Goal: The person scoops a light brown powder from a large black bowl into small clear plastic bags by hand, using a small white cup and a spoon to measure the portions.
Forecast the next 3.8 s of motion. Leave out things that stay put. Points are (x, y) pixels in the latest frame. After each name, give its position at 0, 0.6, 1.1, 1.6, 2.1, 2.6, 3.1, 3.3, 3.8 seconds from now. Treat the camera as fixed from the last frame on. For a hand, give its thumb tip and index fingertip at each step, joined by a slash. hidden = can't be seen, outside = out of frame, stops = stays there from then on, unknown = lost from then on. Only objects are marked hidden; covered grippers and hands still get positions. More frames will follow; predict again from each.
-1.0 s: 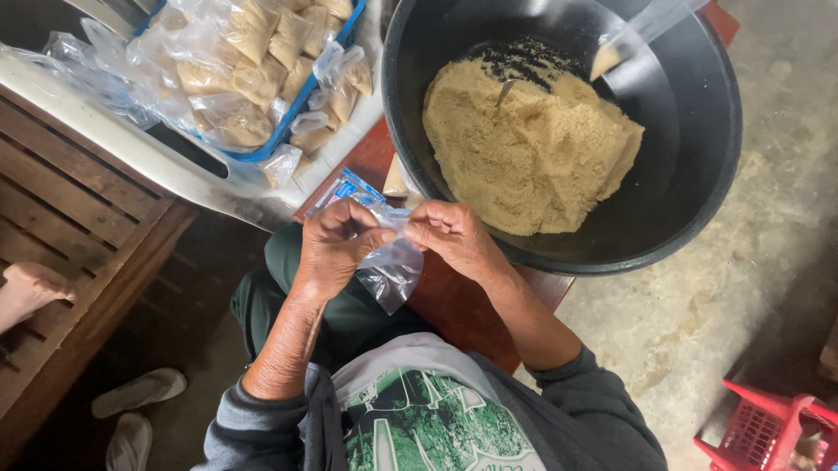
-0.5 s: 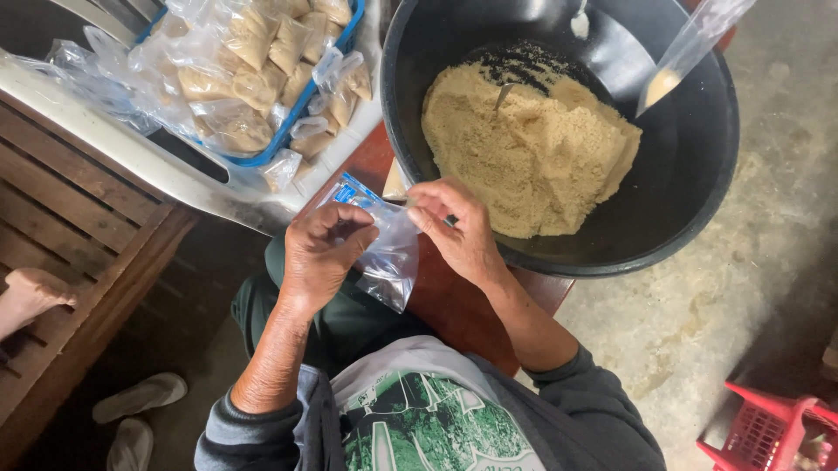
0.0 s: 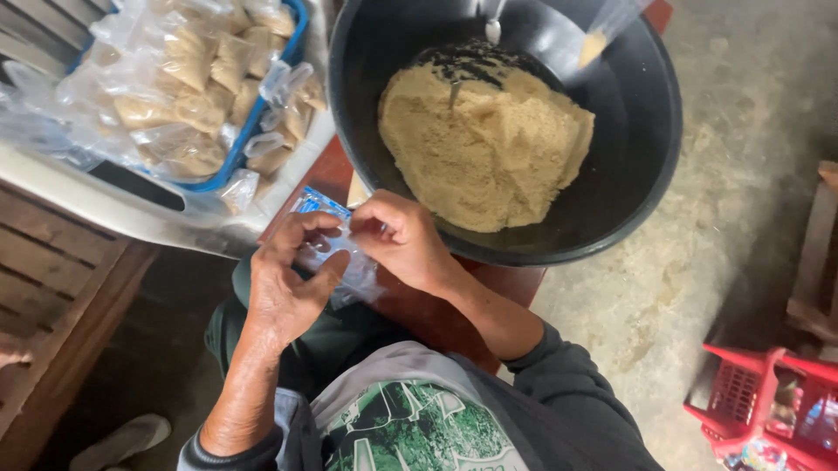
small clear plastic bag of brown powder: (340, 245) (336, 227) (334, 212) (327, 215) (326, 224) (339, 222) (331, 217) (329, 198) (345, 205)
left hand: (345, 251)/(334, 222) (301, 225)/(313, 213) (303, 219)/(300, 206) (310, 227)/(312, 233) (310, 212)/(294, 218) (314, 228)/(322, 242) (313, 211)/(303, 212) (341, 221)/(330, 219) (337, 222)/(321, 218)
right hand: (349, 233)/(349, 224) (362, 205)/(357, 208) (363, 199)/(353, 179) (352, 203)/(349, 201) (339, 236)/(352, 230) (346, 199)/(338, 196) (342, 236)/(339, 207) (350, 195)/(352, 186) (354, 215)/(355, 217)

